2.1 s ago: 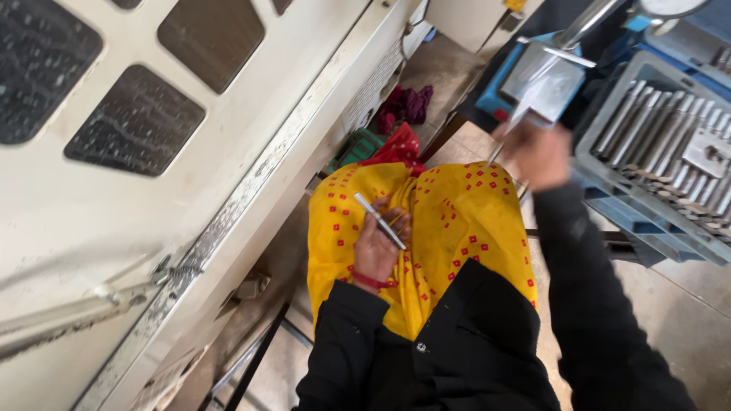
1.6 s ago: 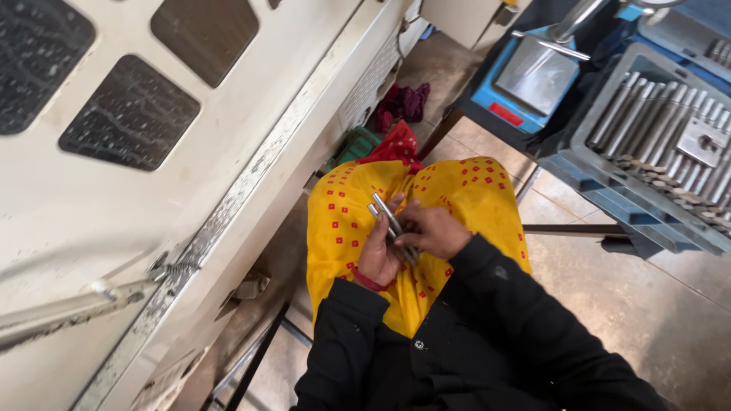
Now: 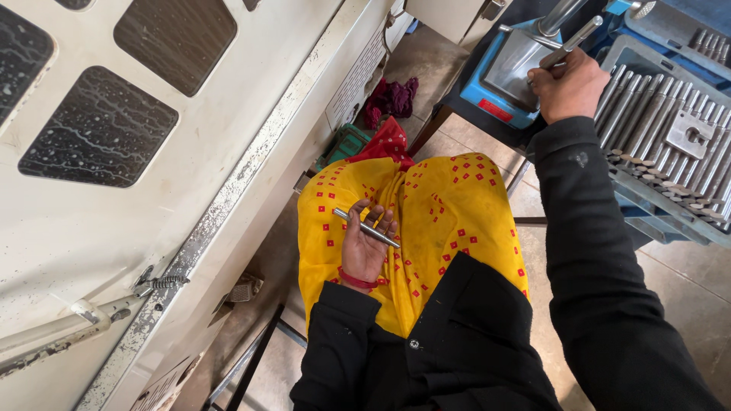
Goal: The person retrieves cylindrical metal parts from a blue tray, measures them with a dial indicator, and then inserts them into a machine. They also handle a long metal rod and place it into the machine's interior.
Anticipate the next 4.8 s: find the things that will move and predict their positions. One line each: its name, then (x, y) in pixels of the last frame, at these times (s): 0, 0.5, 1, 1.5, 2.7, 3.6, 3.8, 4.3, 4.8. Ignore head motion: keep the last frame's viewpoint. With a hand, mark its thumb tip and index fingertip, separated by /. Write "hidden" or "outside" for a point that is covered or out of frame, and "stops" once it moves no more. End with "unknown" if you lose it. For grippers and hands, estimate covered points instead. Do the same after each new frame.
steel rod: (568, 49) (567, 41) (565, 42) (551, 72) (563, 41) (495, 107) (393, 210) (468, 193) (563, 175)
steel rod: (367, 227) (366, 228) (365, 229) (366, 229) (365, 229) (371, 226) (381, 231) (452, 194) (552, 174)
left hand: (350, 214)/(364, 203) (349, 214)/(364, 204) (349, 215)/(363, 206) (349, 215)/(365, 207) (347, 215)/(362, 208) (351, 214)/(369, 200) (361, 218)/(380, 202) (363, 221)/(385, 208) (359, 223)/(376, 208)
right hand: (535, 71)/(543, 69) (537, 65)/(546, 58) (532, 66)/(546, 61) (520, 97)/(533, 94) (533, 63)/(541, 62) (492, 108)/(493, 108) (395, 226)/(399, 221) (451, 208)/(447, 208) (546, 181)/(542, 173)

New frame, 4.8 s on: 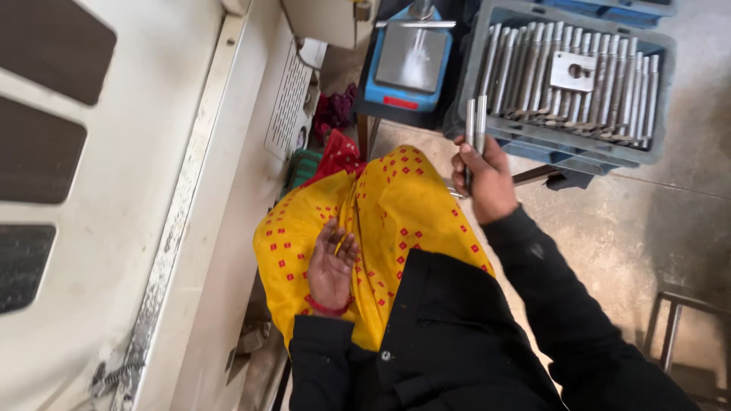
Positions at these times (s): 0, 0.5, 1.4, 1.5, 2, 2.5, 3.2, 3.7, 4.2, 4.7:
steel rod: (481, 139) (577, 72) (588, 67) (565, 99) (385, 220) (379, 249) (368, 262) (376, 259) (385, 270) (380, 264)
steel rod: (471, 142) (568, 83) (569, 80) (551, 108) (379, 227) (368, 265) (364, 269) (363, 277) (373, 281) (370, 270)
slotted square metal gauge plate: (573, 71) (577, 68) (563, 89) (525, 131) (363, 263) (356, 268) (350, 277) (354, 279) (363, 273) (361, 280)
left hand: (317, 244)/(331, 224) (316, 240)/(329, 224) (313, 240)/(336, 227) (327, 237)/(354, 226) (349, 253)/(367, 255) (339, 255)/(354, 253) (337, 254)/(352, 256) (341, 254)/(356, 261) (350, 250)/(364, 258) (349, 253)/(358, 253)
right hand: (467, 150)/(462, 143) (558, 90)/(580, 89) (561, 102)/(569, 108) (529, 141)/(530, 146) (391, 237)/(382, 237) (378, 268)/(376, 261) (367, 287)/(370, 258) (368, 280)/(376, 269) (364, 301)/(375, 283) (367, 292)/(376, 269)

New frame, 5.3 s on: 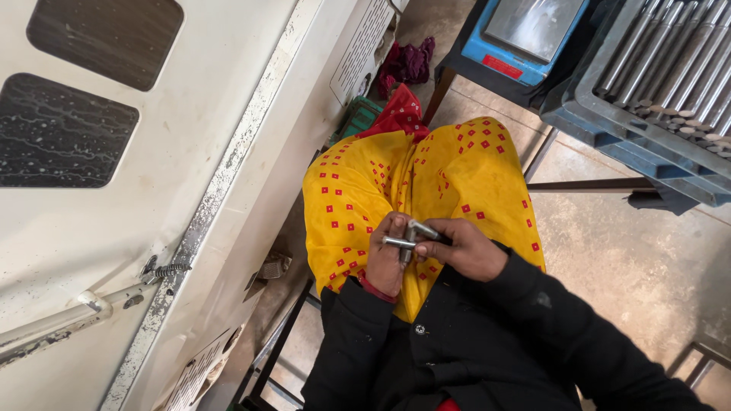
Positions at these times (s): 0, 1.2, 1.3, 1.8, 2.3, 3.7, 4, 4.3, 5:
steel rod: (431, 233) (409, 220) (408, 221) (428, 224) (399, 236) (356, 235) (341, 249) (254, 346) outside
steel rod: (411, 245) (390, 232) (389, 236) (407, 228) (396, 254) (355, 244) (343, 260) (258, 354) outside
slotted square metal gauge plate: (408, 244) (385, 234) (388, 234) (387, 232) (408, 223) hidden hidden hidden hidden
left hand: (397, 218)/(412, 228) (374, 208)/(390, 221) (373, 210)/(391, 221) (368, 211)/(388, 212) (382, 220)/(398, 211) (329, 231)/(331, 221) (335, 253)/(335, 237) (250, 344)/(245, 337) outside
right hand: (418, 249)/(413, 242) (404, 242)/(399, 220) (399, 243)/(395, 229) (395, 236)/(413, 220) (403, 222)/(405, 205) (475, 180)/(477, 143) (358, 280)/(343, 245) (414, 137)/(399, 140) (403, 148)/(400, 148)

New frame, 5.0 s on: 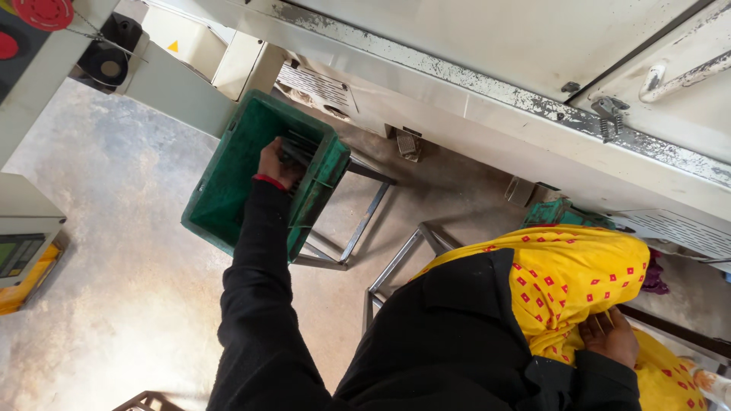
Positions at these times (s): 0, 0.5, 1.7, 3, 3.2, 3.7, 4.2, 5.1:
left hand: (276, 133)/(285, 133) (329, 142)/(323, 125) (550, 245)/(557, 245) (536, 183)/(541, 188) (538, 183)/(545, 188) (539, 176)/(547, 184) (540, 177)/(549, 183) (544, 189)/(547, 196)
right hand: (618, 304)/(608, 296) (614, 306)/(607, 298) outside outside outside outside outside outside

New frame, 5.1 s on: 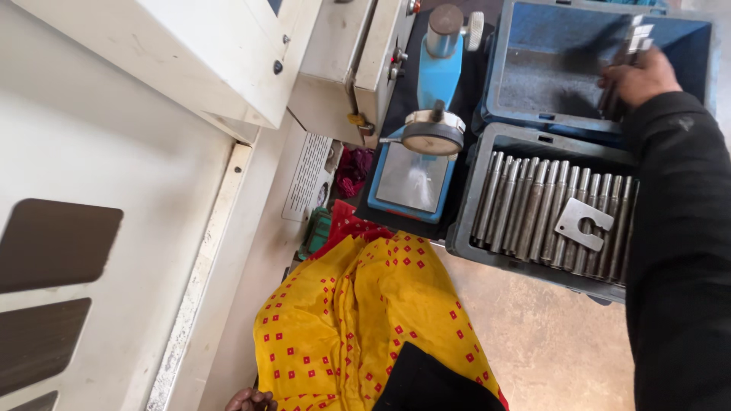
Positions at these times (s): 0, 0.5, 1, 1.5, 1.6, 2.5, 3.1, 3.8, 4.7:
bunch of steel rods: (626, 66) (705, 37) (451, 288) (384, 362) (386, 382) (382, 363) (383, 366) (360, 337) (330, 384)
steel rod: hidden (613, 105) hidden hidden hidden (564, 102) (544, 100) (428, 312) (339, 367)
left hand: (242, 374)/(250, 367) (246, 369)/(252, 362) (308, 359)/(317, 340) (357, 347)/(376, 322) (377, 355)/(392, 333) (388, 361)/(393, 342) (388, 364)/(386, 342) (351, 333)/(350, 308) (315, 364)/(319, 342)
right hand: (613, 57)/(611, 53) outside (454, 271)/(436, 263) (377, 363)/(371, 342) (386, 385)/(378, 350) (560, 113)/(553, 106) (562, 102)/(563, 92) (448, 340)/(437, 318) (392, 354)/(372, 326)

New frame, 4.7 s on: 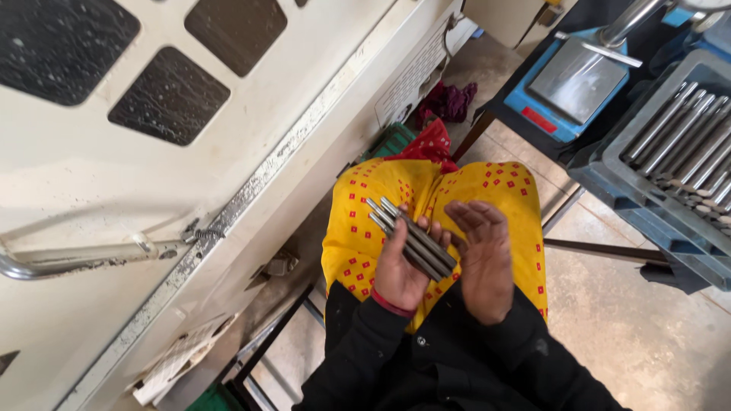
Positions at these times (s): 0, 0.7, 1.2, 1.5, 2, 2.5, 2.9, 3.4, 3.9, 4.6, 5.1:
bunch of steel rods: (412, 240) (546, 189) (669, 114) (673, 117) (673, 117) (673, 117) (673, 117) (673, 117) (673, 117) hidden hidden
pair of steel rods: hidden hidden hidden hidden hidden hidden (696, 124) (724, 120) (412, 259) (329, 299) (345, 279)
left hand: (400, 220)/(409, 206) (556, 192)/(560, 172) (634, 151)/(647, 106) (626, 143)/(643, 105) (395, 198)/(403, 192) (368, 205)/(378, 198) (370, 202)/(380, 195) (373, 203)/(383, 197) (399, 237)/(430, 233) (297, 277)/(297, 263) (339, 289)/(353, 274)
right hand: (493, 231)/(474, 206) (550, 266)/(542, 247) (552, 270)/(539, 261) (558, 260)/(548, 249) outside outside (712, 70)/outside outside (449, 320)/(428, 313) (399, 324)/(388, 315) (390, 308)/(364, 286)

